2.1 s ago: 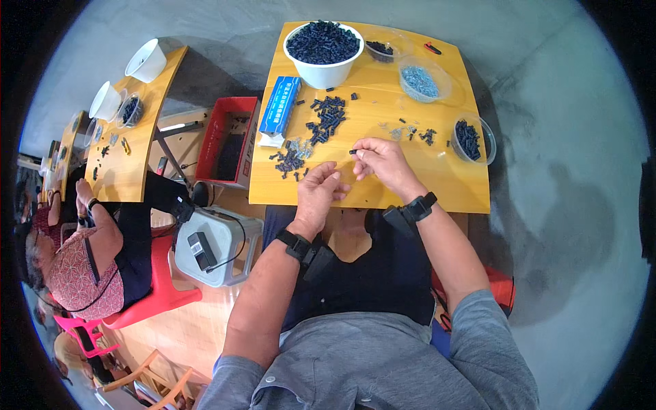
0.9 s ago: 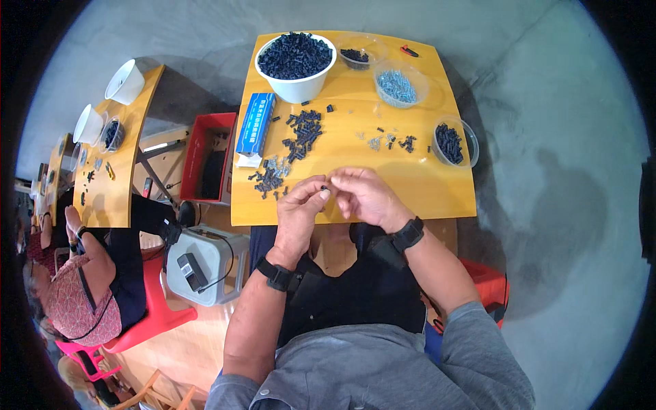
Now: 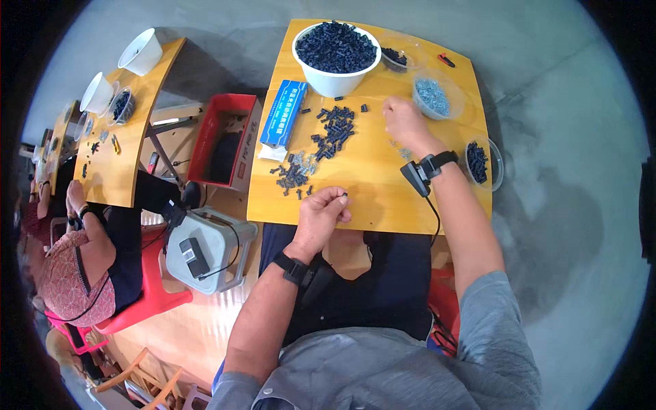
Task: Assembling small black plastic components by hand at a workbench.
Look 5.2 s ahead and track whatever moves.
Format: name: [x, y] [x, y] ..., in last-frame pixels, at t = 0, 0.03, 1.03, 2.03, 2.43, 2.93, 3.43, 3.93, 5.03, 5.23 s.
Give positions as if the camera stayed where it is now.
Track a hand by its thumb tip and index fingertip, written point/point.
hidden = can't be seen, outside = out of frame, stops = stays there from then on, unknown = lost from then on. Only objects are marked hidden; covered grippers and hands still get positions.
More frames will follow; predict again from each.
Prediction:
small black plastic housing: [345, 194] [342, 194] [353, 237] [356, 252] [365, 253] [372, 250] [374, 251] [370, 255] [372, 238] [371, 232]
left hand: [345, 200]/[347, 196] [345, 200]/[347, 196] [347, 246]/[354, 234] [358, 259]/[364, 255] [362, 258]/[368, 255] [369, 257]/[375, 253] [371, 257]/[377, 252] [369, 258]/[376, 257] [367, 245]/[373, 241] [368, 239]/[372, 235]
right hand: [388, 114]/[386, 112] [385, 115]/[383, 115] [387, 240]/[378, 241] [374, 268]/[370, 264] [383, 265]/[384, 262] [390, 262]/[388, 258] [392, 262]/[392, 258] [384, 261]/[380, 260] [422, 159]/[424, 160] [426, 163]/[428, 162]

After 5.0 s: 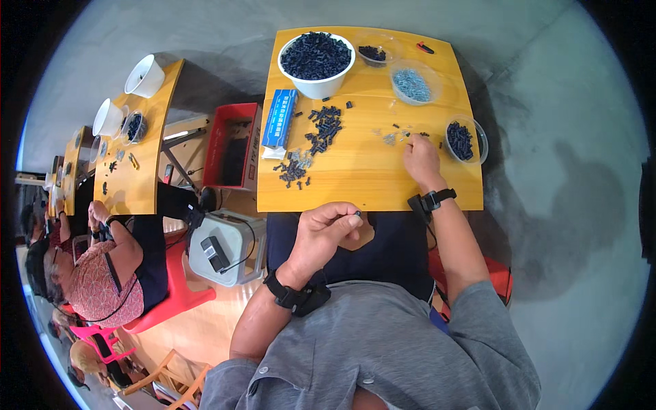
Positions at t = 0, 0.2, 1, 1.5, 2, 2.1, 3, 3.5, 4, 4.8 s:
small black plastic housing: [358, 213] [356, 208] [358, 204] [356, 205] [358, 203] [357, 202] [362, 212] [360, 209] [357, 204] [356, 200]
left hand: [355, 219]/[359, 216] [353, 214]/[357, 210] [353, 211]/[358, 203] [353, 211]/[359, 205] [356, 209]/[362, 207] [356, 208]/[362, 207] [360, 217]/[367, 216] [356, 215]/[361, 210] [356, 210]/[361, 208] [352, 207]/[357, 202]
right hand: [409, 144]/[411, 144] [413, 147]/[414, 146] [373, 199]/[368, 195] [369, 203]/[363, 198] [365, 203]/[366, 198] [364, 203]/[365, 199] [370, 212]/[368, 209] [368, 208]/[362, 206] [364, 204]/[360, 203] [367, 191]/[362, 204]

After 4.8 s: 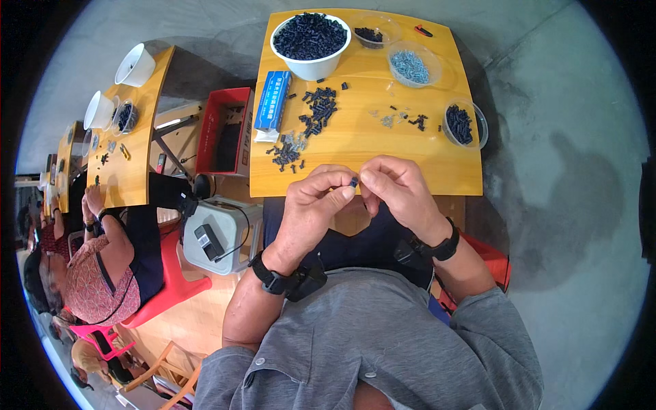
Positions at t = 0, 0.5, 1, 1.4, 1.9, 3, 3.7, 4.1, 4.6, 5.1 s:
small black plastic housing: hidden hidden hidden hidden hidden [319, 134] [342, 140] [338, 158] [344, 180] [348, 190]
left hand: [349, 191]/[355, 185] [351, 196]/[359, 190] [353, 206]/[364, 199] [358, 198]/[366, 187] [342, 175]/[343, 168] [334, 171]/[337, 167] [332, 167]/[334, 160] [334, 157]/[338, 154] [340, 179]/[344, 182] [343, 190]/[347, 191]
right hand: [365, 173]/[359, 187] [363, 167]/[361, 217] [345, 185]/[323, 204] [371, 176]/[376, 199] [461, 120]/[469, 126] [325, 136]/[324, 131] [343, 145]/[337, 141] [347, 160]/[341, 157] [351, 180]/[347, 178] [379, 117]/[378, 117]

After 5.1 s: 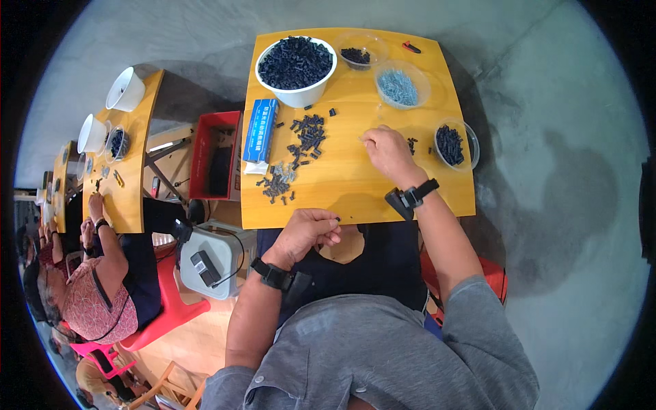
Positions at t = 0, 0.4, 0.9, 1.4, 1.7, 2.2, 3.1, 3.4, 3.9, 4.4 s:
small black plastic housing: [338, 219] [333, 211] [329, 197] [334, 202] [335, 206] [336, 208] [341, 209] [342, 209] [340, 216] hidden
tiny silver metal spring: hidden hidden [343, 164] [339, 200] [339, 206] [338, 207] [344, 210] [344, 210] hidden hidden
left hand: [334, 221]/[338, 221] [329, 215]/[333, 215] [327, 203]/[331, 200] [331, 209]/[336, 204] [333, 211]/[337, 208] [334, 211]/[339, 209] [340, 213]/[345, 211] [340, 213]/[346, 212] [340, 220]/[346, 221] [348, 219]/[354, 223]
right hand: [367, 144]/[366, 143] [365, 137]/[365, 138] [348, 163]/[344, 164] [347, 197]/[339, 198] [346, 205]/[340, 203] [345, 207]/[343, 206] [351, 212]/[350, 207] [351, 211]/[351, 207] [353, 221]/[348, 217] [362, 218]/[359, 218]

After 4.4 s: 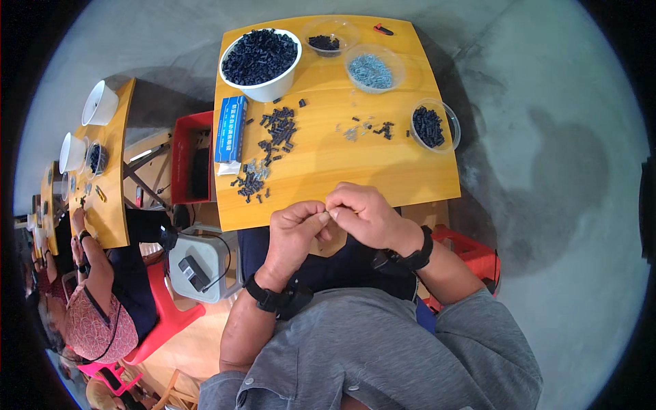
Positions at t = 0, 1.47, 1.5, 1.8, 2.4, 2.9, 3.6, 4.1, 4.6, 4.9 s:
small black plastic plug: hidden hidden hidden hidden hidden hidden [326, 213] [331, 201] [337, 190] [336, 196]
left hand: [324, 212]/[331, 216] [319, 210]/[323, 204] [319, 209]/[323, 203] [318, 207]/[323, 202] [318, 208]/[322, 204] [322, 206]/[325, 202] [320, 214]/[326, 210] stops
right hand: [338, 211]/[335, 210] [388, 138]/[388, 135] [389, 138]/[389, 135] [366, 158]/[363, 156] [372, 158]/[369, 158] [372, 181]/[368, 175] [333, 218]/[329, 213] [331, 219]/[325, 214] [344, 191]/[338, 188] [342, 196]/[336, 191]

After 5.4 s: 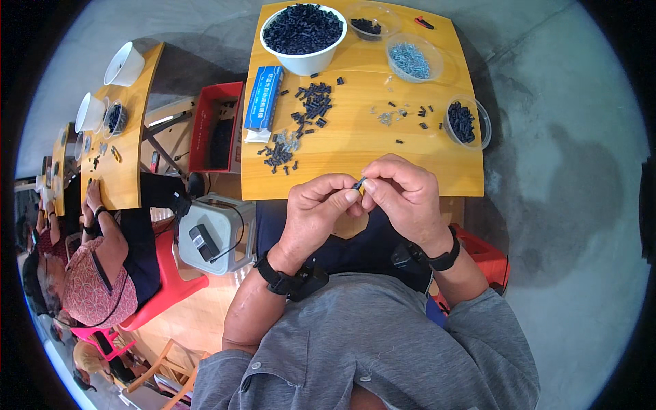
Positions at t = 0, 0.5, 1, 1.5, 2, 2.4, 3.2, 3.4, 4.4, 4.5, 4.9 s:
left hand: [353, 193]/[360, 187] [354, 192]/[360, 189] [354, 186]/[360, 183] [354, 187]/[361, 184] [353, 187]/[358, 183] [356, 194]/[363, 187] [353, 198]/[363, 190] [350, 201]/[361, 192] [332, 173]/[334, 168] stops
right hand: [370, 183]/[366, 177] [368, 184]/[365, 180] [366, 178]/[360, 179] [364, 170]/[357, 177] [363, 168]/[360, 177] [369, 159]/[364, 204] [353, 174]/[363, 214] [349, 182]/[337, 207] [407, 119]/[408, 117] [371, 124]/[370, 121] [332, 125]/[329, 118]

